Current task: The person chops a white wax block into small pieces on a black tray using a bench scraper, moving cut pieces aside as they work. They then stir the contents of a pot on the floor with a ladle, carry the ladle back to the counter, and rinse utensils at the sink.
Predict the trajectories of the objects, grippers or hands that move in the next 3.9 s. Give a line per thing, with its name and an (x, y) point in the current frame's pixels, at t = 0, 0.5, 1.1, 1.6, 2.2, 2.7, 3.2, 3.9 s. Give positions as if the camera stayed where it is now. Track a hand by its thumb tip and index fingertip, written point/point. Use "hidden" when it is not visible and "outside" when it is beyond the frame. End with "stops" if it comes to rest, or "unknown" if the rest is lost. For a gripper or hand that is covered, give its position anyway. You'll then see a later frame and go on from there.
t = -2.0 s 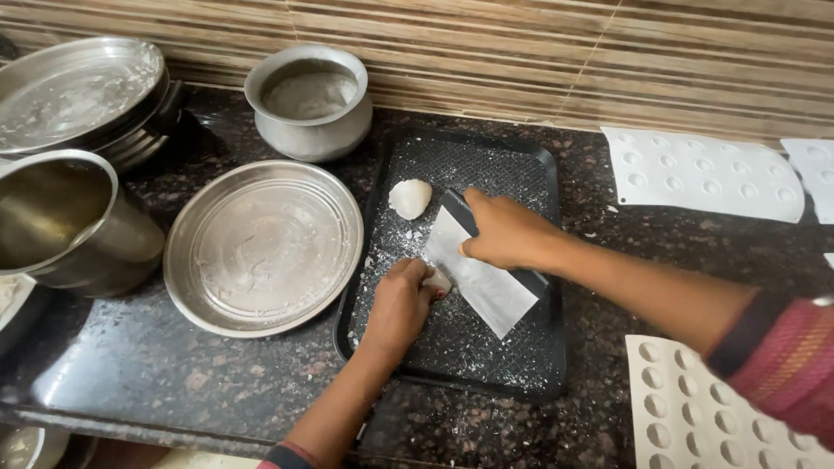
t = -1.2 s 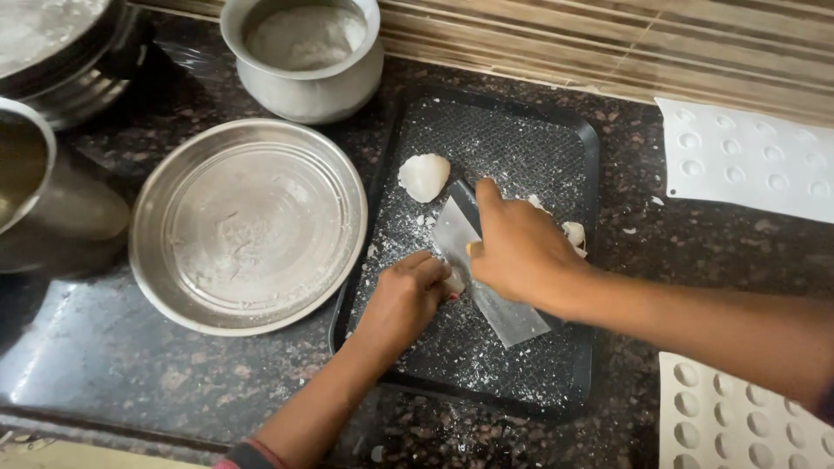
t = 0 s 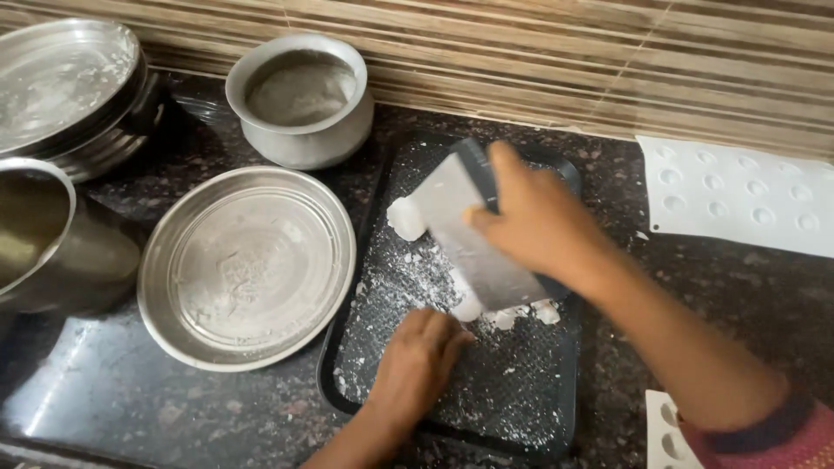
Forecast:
steel bench scraper with black handle: (485, 237) (539, 293) (515, 349) (515, 349) (491, 336) (464, 321) (485, 311) (510, 338)
small white wax piece: (465, 307) (447, 338) (448, 335) (450, 331) stops
left hand: (469, 341)/(455, 330) (438, 354)/(444, 330) (453, 346)/(450, 320) (452, 338)/(449, 323) (447, 332)/(446, 318) (446, 334)/(441, 324) (446, 333)/(445, 320) (454, 335)/(443, 320)
right hand: (477, 219)/(492, 189) (531, 276)/(567, 239) (505, 333)/(542, 280) (501, 328)/(543, 264) (488, 304)/(504, 257) (463, 305)/(469, 266) (483, 292)/(506, 247) (499, 324)/(516, 253)

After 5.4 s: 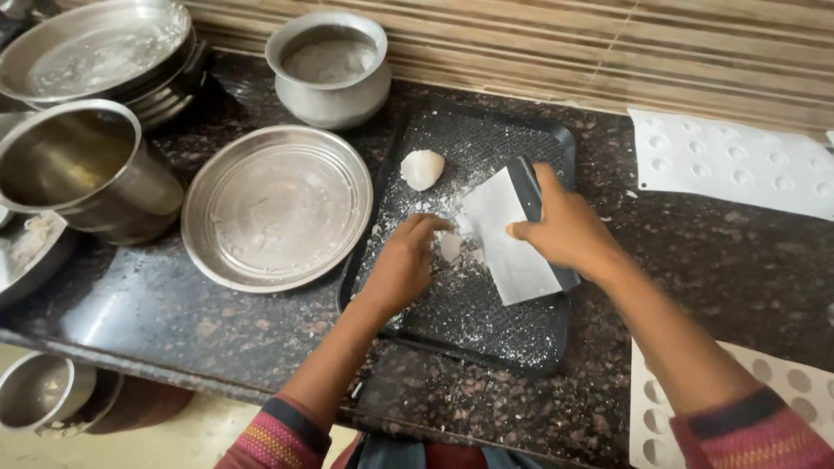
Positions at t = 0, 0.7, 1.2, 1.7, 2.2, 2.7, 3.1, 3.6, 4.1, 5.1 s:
steel bench scraper with black handle: (516, 234) (485, 241) (459, 241) (454, 228) (471, 222) (466, 241) (465, 241) (459, 227) (422, 208) hidden
small white wax piece: (450, 245) (431, 236) (431, 240) (435, 240) (435, 243) (436, 242) (435, 244) (437, 241) (437, 239) hidden
left hand: (431, 248)/(450, 232) (434, 250)/(430, 225) (438, 256)/(427, 242) (436, 249)/(430, 242) (432, 248)/(429, 240) (435, 251)/(427, 239) (435, 253)/(426, 247) stops
right hand: (510, 232)/(531, 178) (484, 238)/(510, 181) (462, 232)/(470, 182) (462, 221)/(454, 167) (462, 215)/(468, 165) (469, 239)/(478, 194) (466, 241)/(475, 188) (463, 221)/(454, 171) (450, 234)/(432, 189) (443, 235)/(425, 191)

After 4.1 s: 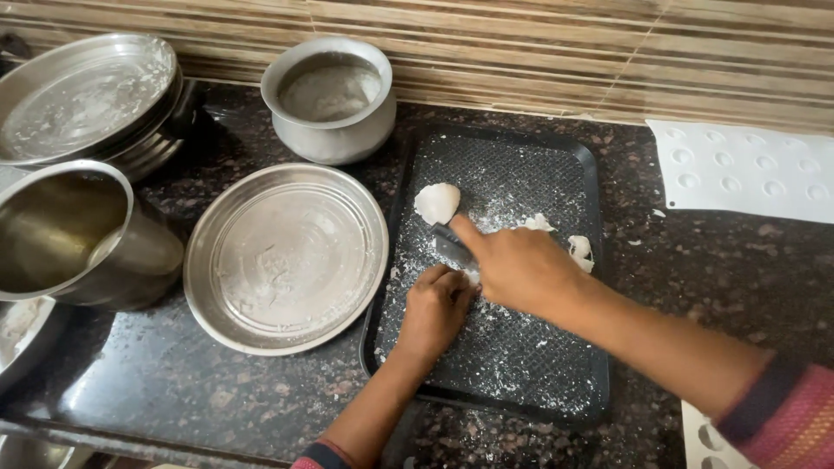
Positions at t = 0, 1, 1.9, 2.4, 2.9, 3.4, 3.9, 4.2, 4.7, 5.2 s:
steel bench scraper with black handle: (456, 248) hidden (515, 270) (502, 264) (496, 253) (509, 254) (481, 258) (475, 249) (461, 247) (457, 249)
left hand: (471, 286)/(465, 283) (465, 291)/(465, 283) (470, 288)/(469, 270) (469, 286)/(463, 261) (461, 282)/(464, 257) (470, 284)/(469, 273) (462, 281)/(439, 256) (462, 253)/(459, 223) (456, 253)/(451, 241) (451, 263)/(440, 238)
right hand: (488, 274)/(466, 226) (481, 276)/(459, 230) (510, 263)/(530, 204) (501, 259)/(513, 207) (497, 245)/(500, 190) (508, 242)/(516, 193) (498, 274)/(496, 229) (497, 267)/(481, 220) (500, 265)/(468, 230) (486, 264)/(465, 241)

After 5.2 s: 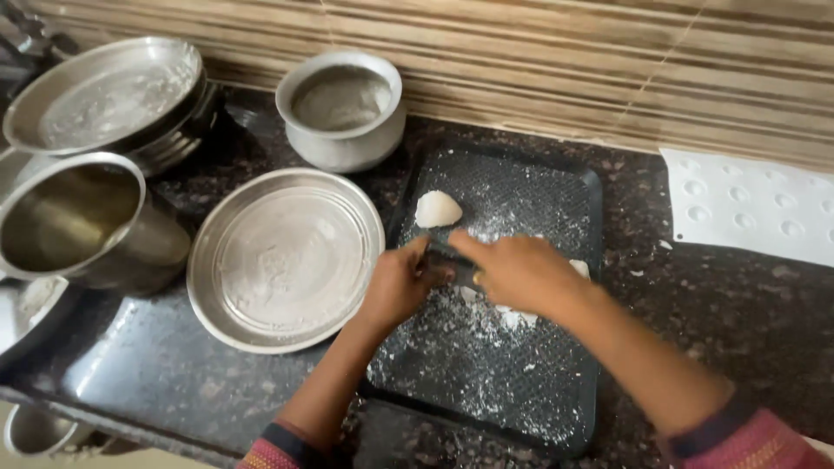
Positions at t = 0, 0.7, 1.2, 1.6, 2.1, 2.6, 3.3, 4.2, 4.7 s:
steel bench scraper with black handle: (456, 263) (542, 248) (419, 294) (347, 288) (318, 280) (318, 280) (318, 280) hidden hidden
long steel ladle: hidden outside outside outside outside outside outside (26, 426) (66, 433)
left hand: (449, 276)/(441, 250) (489, 302)/(489, 292) (366, 283)/(372, 271) (299, 285)/(289, 261) (92, 403)/(181, 342) outside outside unknown
right hand: (483, 281)/(465, 256) (536, 273)/(570, 216) (419, 282)/(455, 240) (367, 275)/(398, 243) (116, 419)/(109, 345) outside/(40, 417) outside (43, 438)/(72, 432) (81, 441)/(103, 428)

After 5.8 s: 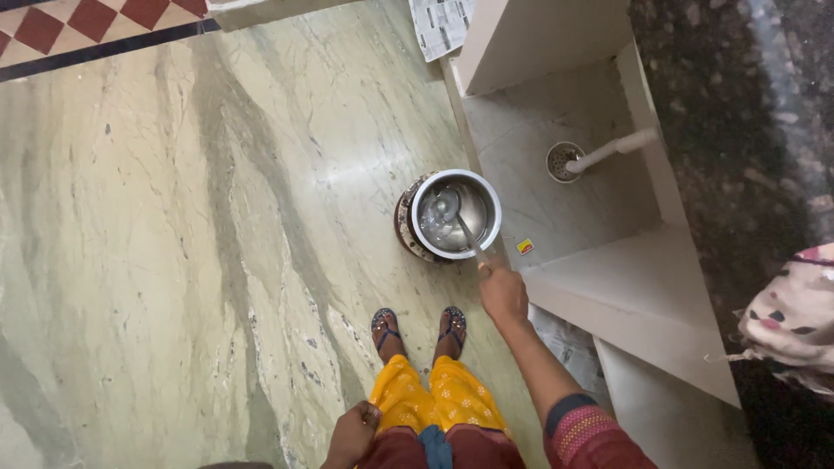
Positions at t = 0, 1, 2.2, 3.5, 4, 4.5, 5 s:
long steel ladle: (467, 234) (460, 238) (481, 224) (496, 234) (471, 238) (483, 228) (488, 237)
right hand: (481, 266)/(488, 263) (478, 268)/(482, 259) (494, 253)/(499, 252) (506, 257)/(511, 250) (484, 265)/(488, 259) (493, 263)/(497, 261) (498, 263)/(500, 260)

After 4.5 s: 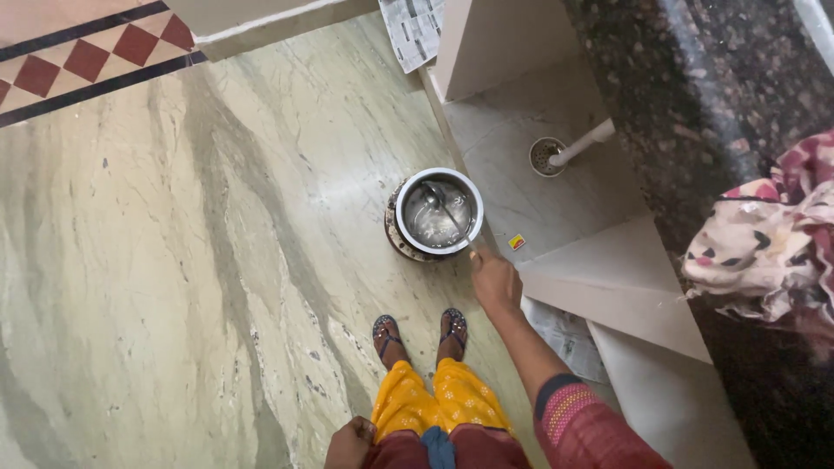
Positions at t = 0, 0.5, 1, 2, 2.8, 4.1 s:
long steel ladle: (455, 223) (462, 231) (439, 244) (461, 235) (482, 237) (468, 244)
right hand: (473, 257)/(478, 255) (478, 257)/(481, 254) (461, 270)/(464, 263) (482, 260)/(484, 254) (500, 267)/(503, 258) (489, 266)/(492, 263)

